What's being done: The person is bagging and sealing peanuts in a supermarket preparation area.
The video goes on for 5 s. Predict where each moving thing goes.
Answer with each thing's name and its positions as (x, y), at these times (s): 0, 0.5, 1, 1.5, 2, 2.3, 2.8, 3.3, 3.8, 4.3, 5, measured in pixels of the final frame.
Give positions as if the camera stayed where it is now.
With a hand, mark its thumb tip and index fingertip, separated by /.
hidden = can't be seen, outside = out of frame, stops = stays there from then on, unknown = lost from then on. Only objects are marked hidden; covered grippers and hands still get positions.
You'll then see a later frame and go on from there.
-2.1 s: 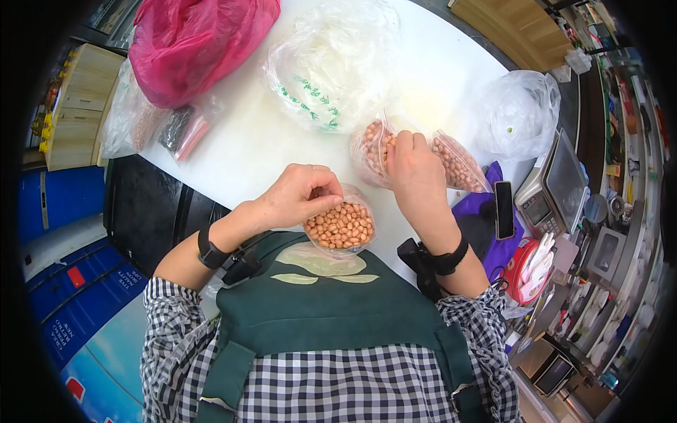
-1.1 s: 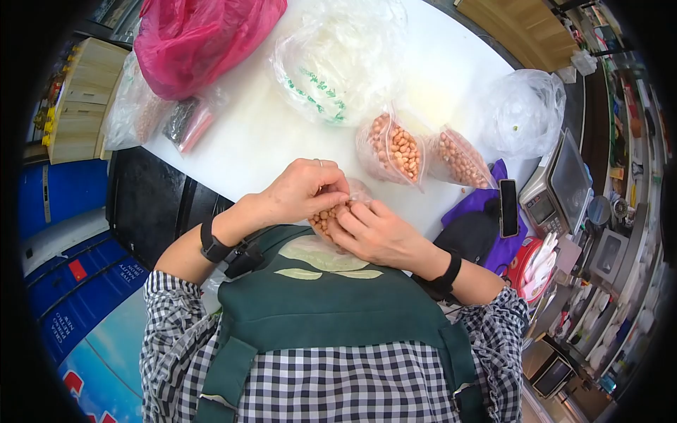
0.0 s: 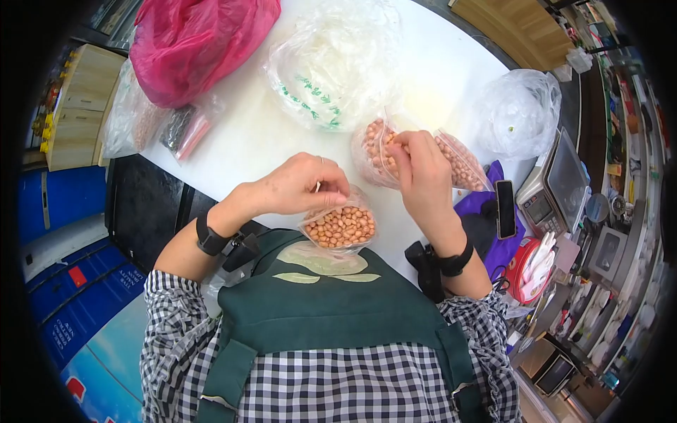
clear zip bag of peanuts: (380, 152) (397, 154) (397, 166) (390, 169) (388, 164) (375, 156) (375, 159) (380, 162) (394, 163) (395, 165) (406, 172)
left hand: (341, 210)/(340, 202) (377, 133)/(402, 110) (381, 162)/(380, 155) (376, 159)/(377, 153) (377, 156)/(376, 148) (361, 148)/(361, 140) (365, 146)/(364, 141) (366, 149)/(367, 144) (373, 155)/(375, 150) (383, 157)/(384, 153) (390, 172)/(392, 162)
right hand: (383, 160)/(390, 150) (416, 159)/(428, 144) (408, 179)/(413, 178) (394, 170)/(400, 169) (394, 162)/(397, 161) (383, 160)/(388, 153) (378, 150)/(381, 148) (392, 160)/(393, 157) (401, 171)/(405, 166) (398, 166)/(402, 165) (408, 176)/(409, 177)

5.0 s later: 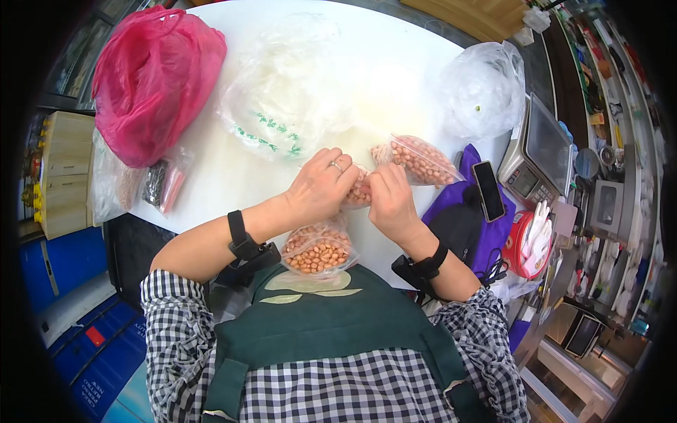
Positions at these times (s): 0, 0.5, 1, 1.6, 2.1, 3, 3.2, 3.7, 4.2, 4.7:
clear zip bag of peanuts: (359, 188) (369, 190) (371, 192) (362, 184) (350, 183) (349, 183) (349, 183) (365, 189) (367, 191) (376, 193)
left hand: (351, 189)/(349, 179) (365, 187)/(365, 178) (369, 192)/(368, 181) (351, 181)/(346, 174) (327, 177)/(323, 167) (303, 167)/(302, 160) (312, 173)/(313, 163) (346, 169)/(346, 165) (348, 171)/(349, 169) (336, 174)/(343, 159)
right hand: (370, 188)/(370, 188) (378, 190)/(381, 185) (381, 191)/(382, 184) (389, 194)/(394, 193) (372, 192)/(379, 188) (391, 196)/(393, 193) (384, 192)/(389, 188) (383, 194)/(390, 189) (372, 186)/(379, 184) (405, 202)/(404, 192)

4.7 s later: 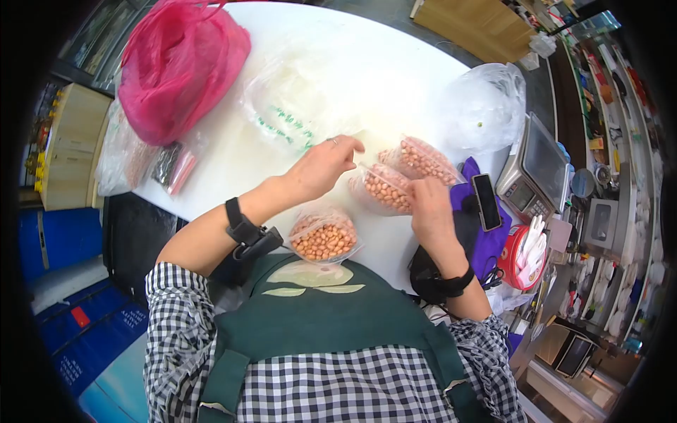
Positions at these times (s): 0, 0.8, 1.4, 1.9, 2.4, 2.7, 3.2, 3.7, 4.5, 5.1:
clear zip bag of peanuts: (323, 236) (323, 219) (333, 226) (337, 227) (329, 231) (335, 231) (325, 234) (323, 230) stops
left hand: (349, 166)/(356, 152) (308, 234)/(301, 227) (309, 235)/(312, 219) (315, 232)/(307, 226) (314, 233)/(307, 225) (321, 234)/(316, 230) (310, 235)/(311, 212) (307, 227)/(302, 220) (305, 228)/(299, 222) (309, 224)/(307, 222)
right hand: (410, 198)/(410, 188) (340, 229)/(339, 229) (355, 247)/(359, 237) (374, 242)/(371, 241) (335, 238)/(339, 236) (341, 231)/(347, 232) (325, 239)/(326, 237) (322, 232)/(323, 228) (319, 233)/(321, 227) (316, 231)/(326, 225)

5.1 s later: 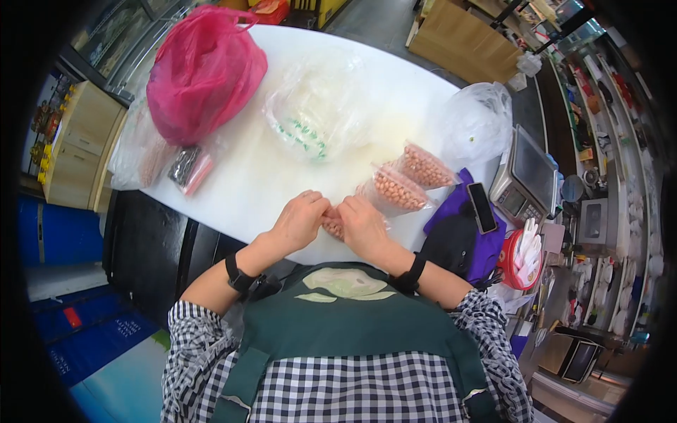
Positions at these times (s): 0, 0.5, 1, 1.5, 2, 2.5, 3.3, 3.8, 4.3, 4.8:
clear zip bag of peanuts: (335, 223) (339, 222) (336, 223) (336, 224) (335, 223) (342, 222) (345, 222) (349, 224) (353, 224) (357, 222)
left hand: (325, 217)/(324, 214) (325, 219)/(324, 214) (324, 215)/(325, 212) (327, 218)/(327, 215) (325, 217)/(328, 215) (332, 219)/(334, 218) (331, 218)/(335, 215) (335, 218)/(342, 214) (345, 219)/(345, 215) (347, 219)/(348, 216)
right hand: (331, 222)/(341, 217) (339, 221)/(343, 215) (341, 221)/(342, 216) (338, 225)/(339, 217) (337, 222)/(342, 216) (349, 222)/(351, 220) (351, 221)/(351, 216) (357, 223)/(358, 221) (357, 220)/(357, 213) (365, 230)/(371, 223)

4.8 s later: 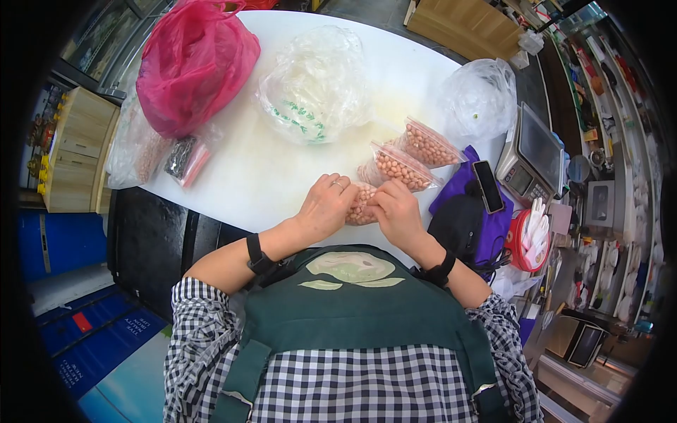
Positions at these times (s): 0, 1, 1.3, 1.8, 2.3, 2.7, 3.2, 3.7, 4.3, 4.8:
left hand: (349, 202)/(350, 199) (346, 205)/(347, 202) (342, 211)/(343, 208) (346, 207)/(348, 202) (345, 208)/(350, 201) (345, 210)/(351, 201) (350, 209)/(352, 202) (343, 217)/(351, 207) (359, 212)/(358, 206) (361, 211)/(362, 204)
right hand: (368, 212)/(374, 205) (381, 212)/(382, 202) (380, 211)/(380, 210) (362, 213)/(362, 199) (366, 207)/(363, 201) (374, 211)/(368, 204) (371, 212)/(369, 205) (383, 217)/(377, 213) (389, 209)/(387, 205) (377, 211)/(375, 208)

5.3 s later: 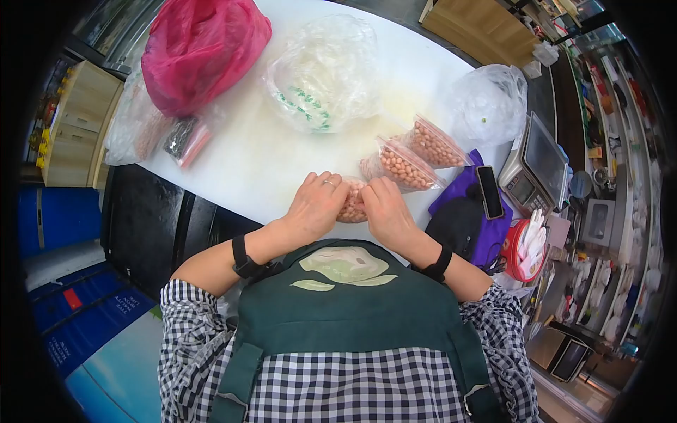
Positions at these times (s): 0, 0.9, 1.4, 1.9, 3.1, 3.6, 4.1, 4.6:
left hand: (332, 201)/(340, 196) (344, 205)/(350, 195) (348, 205)/(353, 199) (350, 204)/(355, 194) (333, 202)/(326, 195) (327, 199)/(319, 192) stops
right hand: (364, 207)/(364, 201) (364, 207)/(362, 199) (372, 208)/(375, 203) (373, 206)/(374, 201) (350, 206)/(351, 200) (359, 207)/(367, 199) (369, 201)/(375, 196) (381, 207)/(389, 204)

